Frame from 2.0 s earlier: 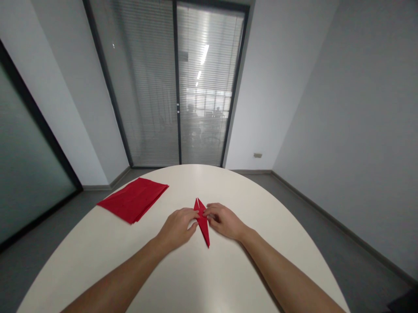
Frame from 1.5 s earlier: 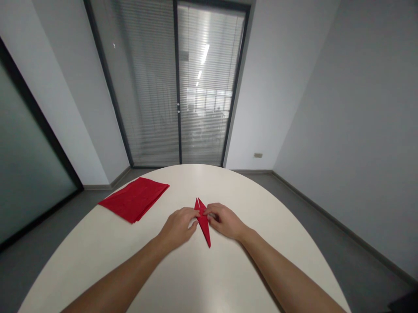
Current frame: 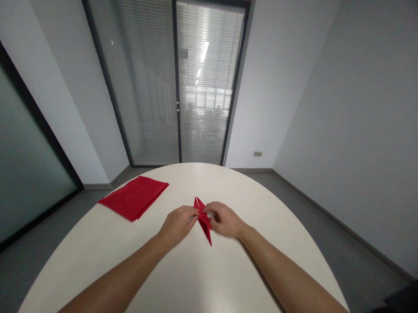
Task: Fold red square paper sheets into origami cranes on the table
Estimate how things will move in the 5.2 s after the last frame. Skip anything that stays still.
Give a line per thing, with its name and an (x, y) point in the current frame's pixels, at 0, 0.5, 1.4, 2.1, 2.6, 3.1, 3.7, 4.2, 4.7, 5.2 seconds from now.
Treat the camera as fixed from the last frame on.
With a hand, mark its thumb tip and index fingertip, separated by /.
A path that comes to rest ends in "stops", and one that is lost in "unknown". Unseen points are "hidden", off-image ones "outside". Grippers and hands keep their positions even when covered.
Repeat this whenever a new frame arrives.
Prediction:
red origami paper crane: (203, 217) (202, 218) (202, 218) (201, 215) (200, 211) (203, 204) (202, 219) (203, 220) (205, 217) (201, 211)
left hand: (196, 217)/(200, 216) (197, 218)/(199, 217) (197, 217)/(202, 216) (193, 216)/(202, 211) (193, 212)/(199, 209) (195, 210)/(199, 207) (195, 207)/(199, 205) (197, 207)/(201, 207) (199, 211)/(200, 207) (194, 206)/(194, 207)
right hand: (212, 220)/(203, 214) (207, 215)/(205, 218) (207, 216)/(200, 214) (206, 212)/(202, 214) (209, 218)/(201, 208) (206, 210)/(201, 208) (205, 207)/(202, 205) (205, 207)/(202, 207) (204, 208)/(203, 200) (202, 214)/(201, 206)

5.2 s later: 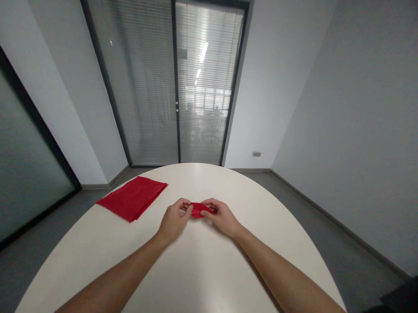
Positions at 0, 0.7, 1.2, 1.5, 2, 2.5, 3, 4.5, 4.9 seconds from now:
red origami paper crane: (199, 210) (198, 209) (198, 208) (200, 210) (199, 212) (201, 201) (201, 200) (199, 206) (199, 210)
left hand: (192, 206)/(193, 207) (191, 207)/(192, 206) (189, 207)/(191, 206) (192, 211)/(195, 209) (195, 214)/(197, 210) (195, 210)/(195, 207) (199, 213)/(200, 208) (195, 207)/(196, 205) (193, 209)/(194, 211)
right hand: (201, 213)/(200, 206) (207, 208)/(205, 204) (208, 205)/(205, 203) (212, 207)/(208, 206) (207, 212)/(199, 208) (202, 212)/(200, 210) stops

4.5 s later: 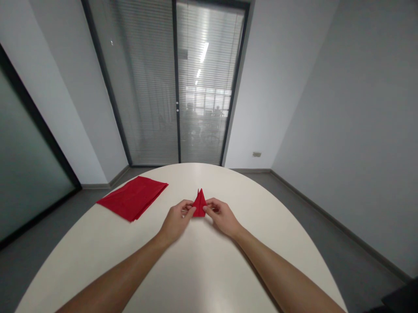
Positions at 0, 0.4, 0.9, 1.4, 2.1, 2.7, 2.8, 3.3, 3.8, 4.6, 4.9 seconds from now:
red origami paper crane: (199, 206) (199, 209) (199, 212) (199, 214) (199, 215) (199, 213) (199, 213) (200, 209) (202, 211) (198, 209) (197, 208)
left hand: (196, 207)/(197, 205) (193, 209)/(195, 211) (193, 213)/(195, 211) (193, 215)/(197, 214) (195, 217)/(200, 219) (201, 222)/(202, 220) (202, 223)/(202, 218) (198, 218)/(201, 217) (195, 215)/(200, 213) (190, 210)/(195, 205) (190, 209)/(194, 205)
right hand: (203, 207)/(201, 206) (203, 210)/(202, 212) (204, 214)/(203, 213) (205, 214)/(202, 213) (205, 215)/(202, 216) (210, 213)/(203, 213) (209, 214)/(203, 213) (208, 214)/(202, 213) (204, 211)/(204, 212) (205, 208)/(204, 202) (205, 209)/(203, 204)

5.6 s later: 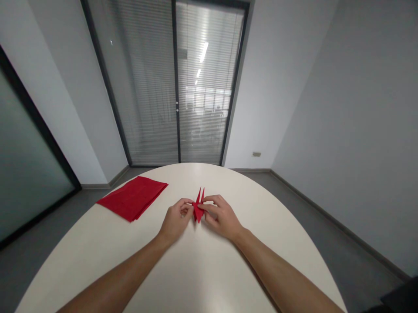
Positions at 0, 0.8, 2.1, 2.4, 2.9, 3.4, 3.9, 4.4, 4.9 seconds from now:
right hand: (206, 213)/(196, 207) (204, 209)/(204, 199) (206, 204)/(203, 206) (206, 204)/(202, 204) (206, 211)/(200, 202) (206, 210)/(202, 203) (205, 209)/(202, 203) (212, 203)/(207, 194) (210, 203)/(205, 200)

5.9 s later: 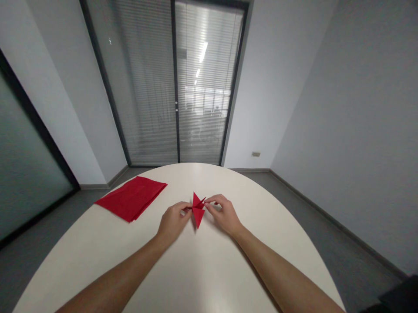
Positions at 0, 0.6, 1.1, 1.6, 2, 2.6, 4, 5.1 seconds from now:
red origami paper crane: (198, 210) (198, 209) (198, 210) (199, 211) (199, 210) (197, 206) (196, 202) (201, 201)
left hand: (191, 210)/(196, 208) (191, 211)/(196, 209) (192, 211)/(196, 209) (193, 211)/(197, 210) (193, 211)/(198, 208) (192, 207)/(195, 206) (193, 208)/(194, 207) (196, 214)/(203, 213)
right hand: (206, 204)/(204, 203) (207, 202)/(206, 201) (204, 206)/(202, 205) (205, 205)/(205, 203) (207, 205)/(205, 197) (209, 207)/(206, 195) (205, 206)/(207, 206) (205, 205)/(204, 205)

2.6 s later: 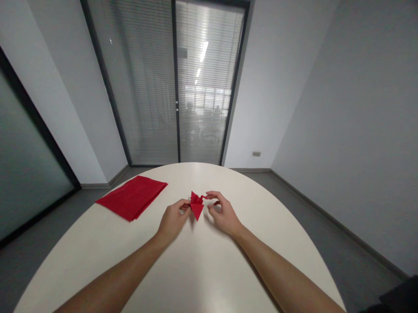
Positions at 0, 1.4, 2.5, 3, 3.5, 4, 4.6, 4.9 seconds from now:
red origami paper crane: (197, 205) (196, 202) (201, 201) (198, 202) (198, 203) (217, 190) (223, 182) (222, 180)
left hand: (192, 206)/(195, 205) (193, 207)/(194, 206) (196, 213)/(203, 212) (192, 207)/(194, 204) (192, 208)/(194, 204) (185, 214)/(187, 208) stops
right hand: (209, 206)/(206, 194) (205, 206)/(207, 205) (205, 204)/(204, 205) (203, 207)/(205, 204) (205, 205)/(206, 202) (223, 193)/(224, 195) (228, 186)/(230, 187) (224, 184)/(229, 185)

